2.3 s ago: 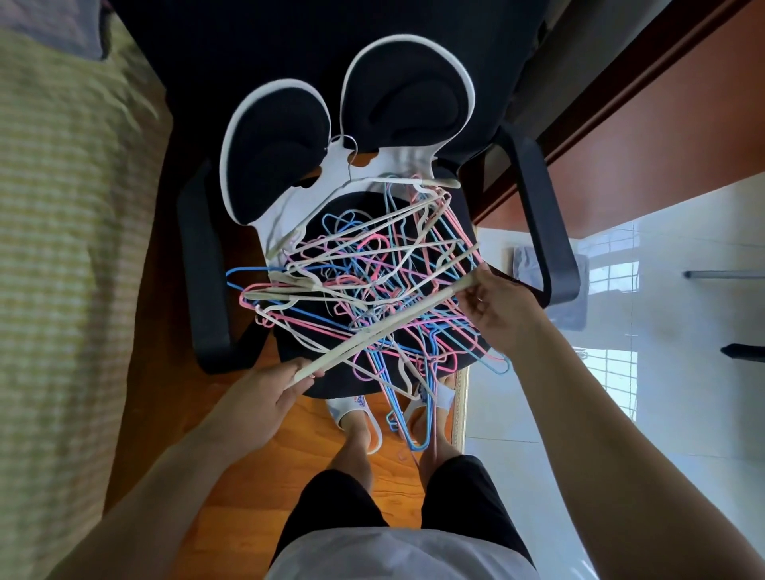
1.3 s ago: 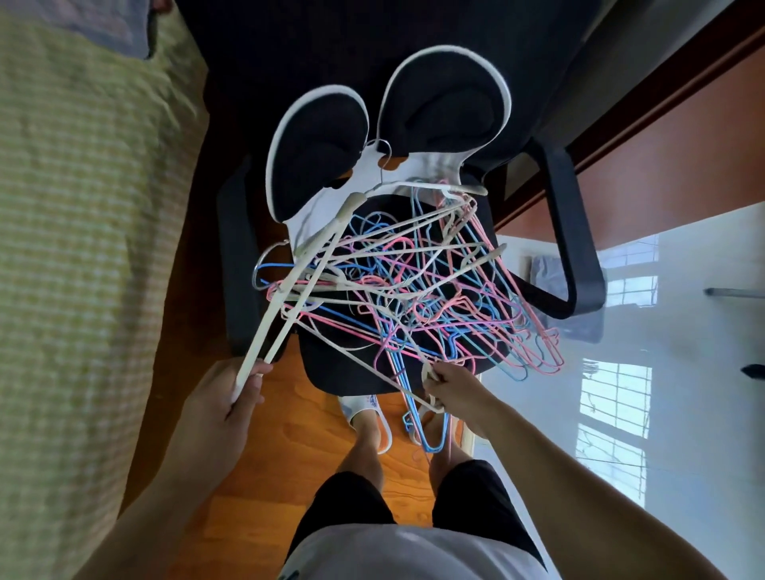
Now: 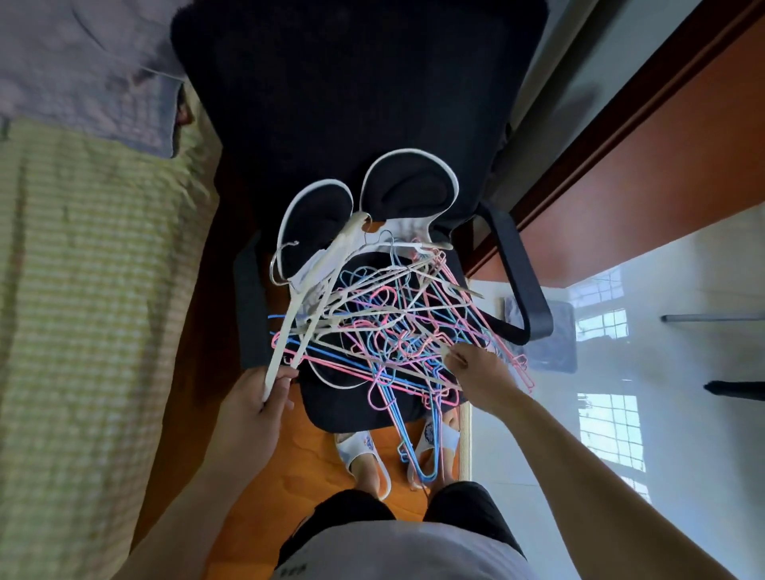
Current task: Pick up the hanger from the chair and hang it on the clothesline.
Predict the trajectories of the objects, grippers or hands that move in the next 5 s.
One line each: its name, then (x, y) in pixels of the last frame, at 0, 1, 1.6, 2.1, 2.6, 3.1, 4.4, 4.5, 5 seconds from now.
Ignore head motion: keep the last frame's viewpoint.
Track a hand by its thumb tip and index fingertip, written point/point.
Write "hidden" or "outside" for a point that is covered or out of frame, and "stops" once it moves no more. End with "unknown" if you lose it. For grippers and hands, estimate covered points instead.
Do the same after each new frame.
cream plastic hanger with metal hook: (313, 294) (659, 355) outside outside outside outside hidden hidden hidden
cream plastic hanger with metal hook: (388, 338) outside outside outside outside outside hidden hidden hidden
left hand: (283, 378)/(297, 370) (599, 469)/(617, 472) outside outside outside outside unknown
right hand: (450, 353)/(455, 369) outside outside outside outside outside unknown

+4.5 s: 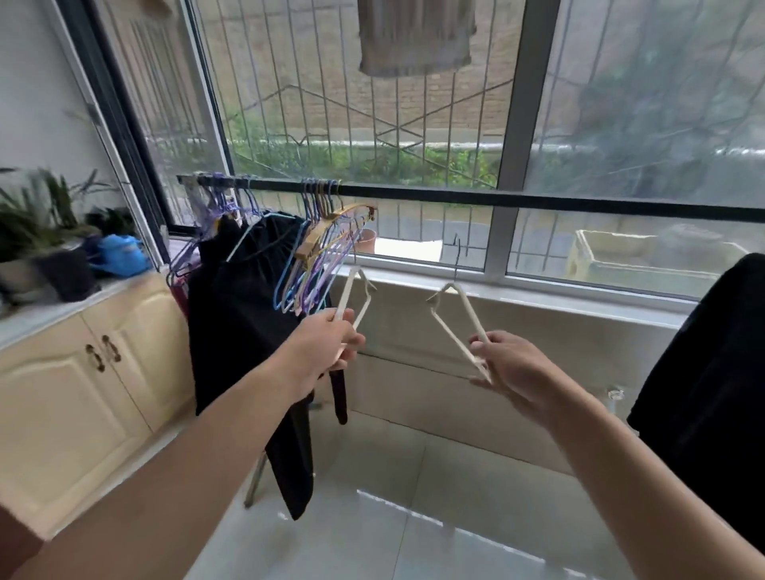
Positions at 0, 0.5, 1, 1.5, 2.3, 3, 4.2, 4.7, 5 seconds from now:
cream plastic hanger with metal hook: (354, 299) (342, 218) (340, 226) (339, 246) (339, 246) hidden hidden hidden hidden
cream plastic hanger with metal hook: (458, 321) (402, 250) (382, 242) (358, 220) (324, 233) hidden hidden hidden hidden
left hand: (349, 331)/(355, 316) (334, 244)/(339, 236) (337, 250)/(342, 250) (311, 261)/(312, 240) (249, 272)/(258, 269) outside unknown
right hand: (472, 346)/(465, 347) (405, 262)/(409, 257) (387, 254)/(383, 254) (355, 237)/(354, 237) (315, 235)/(315, 234) outside outside outside unknown

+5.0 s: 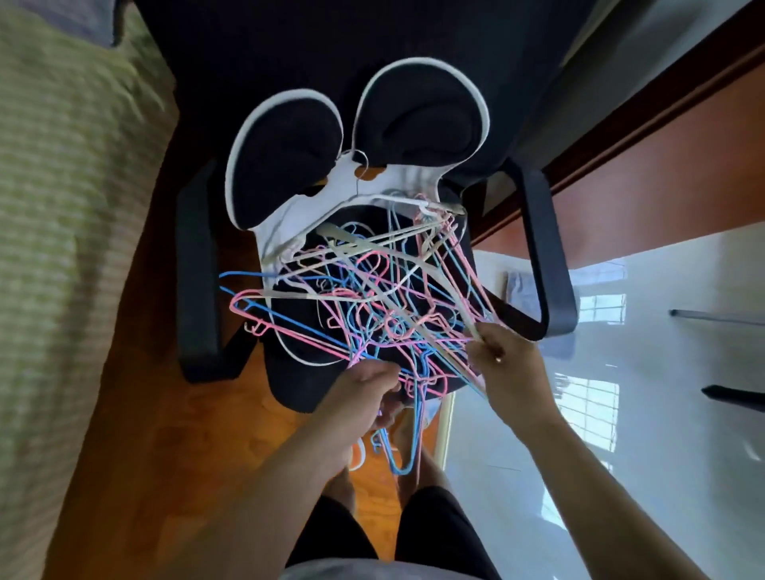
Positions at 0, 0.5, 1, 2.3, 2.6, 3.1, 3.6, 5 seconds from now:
cream plastic hanger with metal hook: (406, 287) (417, 316) (398, 322) (405, 353) (390, 351) (291, 324) (278, 307) (581, 375)
cream plastic hanger with metal hook: (353, 274) (353, 274) (353, 274) (353, 274) (353, 274) (353, 274) (353, 271) outside
left hand: (397, 374)/(404, 372) (420, 339)/(435, 320) (383, 360)/(388, 326) (309, 425)/(330, 408) (294, 428)/(315, 402) (210, 441)/(226, 426) (227, 428)/(242, 411) (518, 532)/(523, 538)
right hand: (473, 346)/(471, 358) (403, 407)/(390, 382) (454, 316)/(444, 312) (505, 295)/(487, 303) (480, 281)/(477, 283) (430, 319)/(402, 293) (414, 301)/(392, 286) outside

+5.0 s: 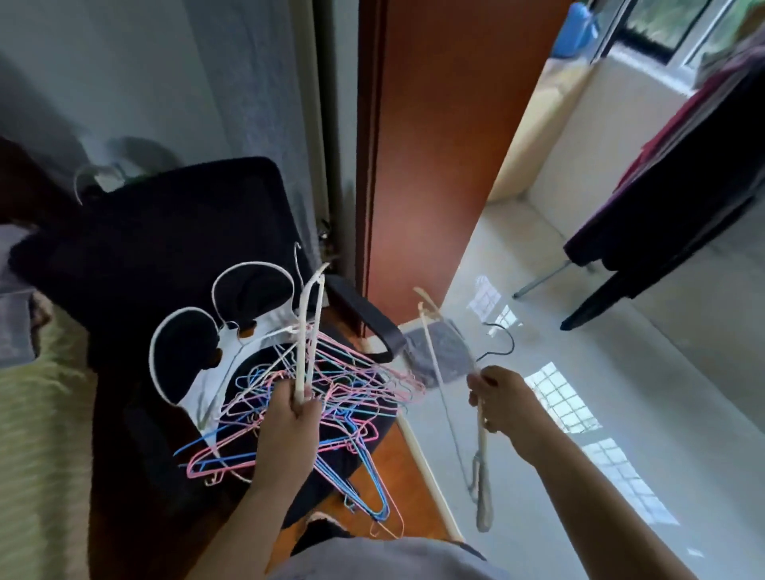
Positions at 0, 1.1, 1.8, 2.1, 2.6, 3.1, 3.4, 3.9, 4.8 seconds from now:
cream plastic hanger with metal hook: (307, 335) outside (750, 442) (746, 368) outside outside outside outside outside
cream plastic hanger with metal hook: (460, 401) outside outside outside outside outside outside outside outside
left hand: (316, 397)/(317, 397) outside outside (749, 412)/outside outside outside outside outside outside
right hand: (472, 379)/(474, 398) outside outside/(753, 498) outside outside outside outside outside outside

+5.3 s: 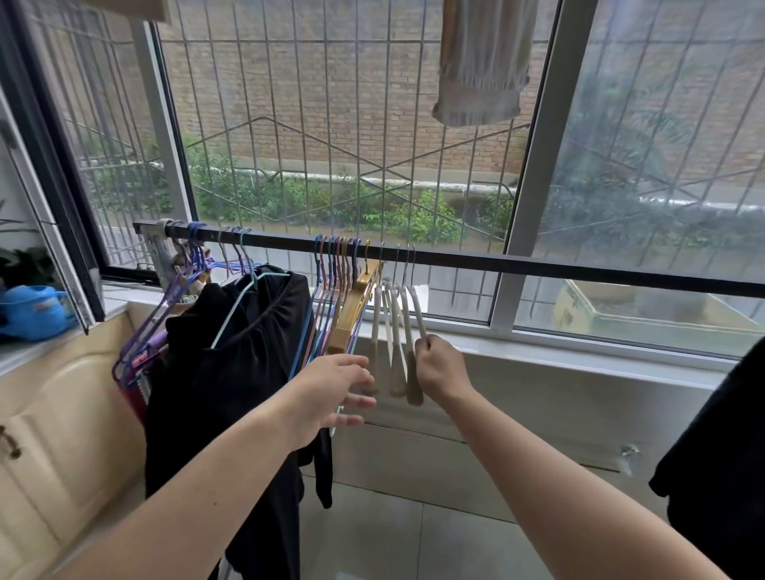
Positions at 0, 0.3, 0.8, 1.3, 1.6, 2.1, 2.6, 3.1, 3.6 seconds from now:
cream plastic hanger with metal hook: (417, 325) (417, 348) (417, 348) hidden hidden hidden hidden hidden hidden
left hand: (362, 373)/(369, 361) (361, 385)/(370, 372) outside unknown
right hand: (425, 337)/(416, 355) (426, 346)/(433, 342) (334, 530)/(313, 537) unknown

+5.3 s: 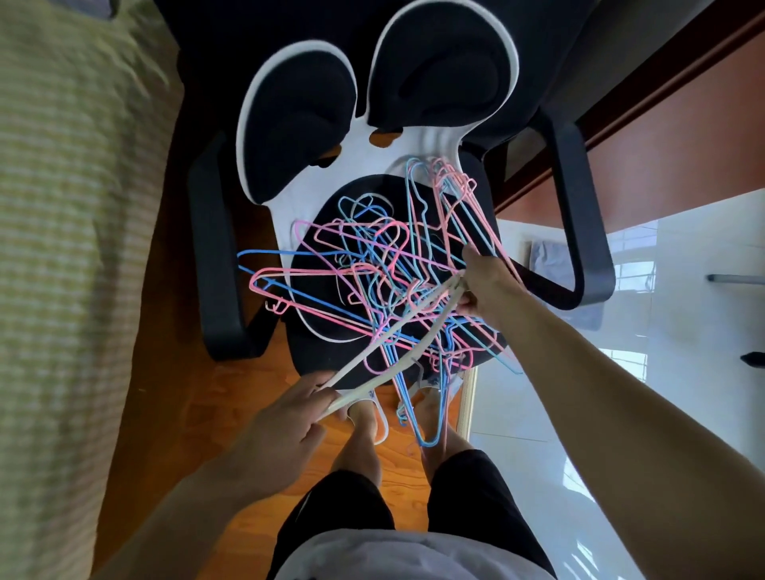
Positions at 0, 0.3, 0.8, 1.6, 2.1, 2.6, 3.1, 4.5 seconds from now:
cream plastic hanger with metal hook: (394, 344) (332, 300) (316, 299) (424, 206) (737, 442) outside hidden hidden
thin pink hanger: hidden (443, 304) (434, 294) (540, 366) outside outside outside hidden
left hand: (318, 412)/(340, 389) (277, 406)/(295, 400) (281, 413)/(298, 399) (381, 331)/(398, 313) outside unknown
right hand: (469, 252)/(454, 278) (505, 297)/(488, 274) (484, 273)/(488, 273) (626, 456)/(606, 498) outside outside outside unknown

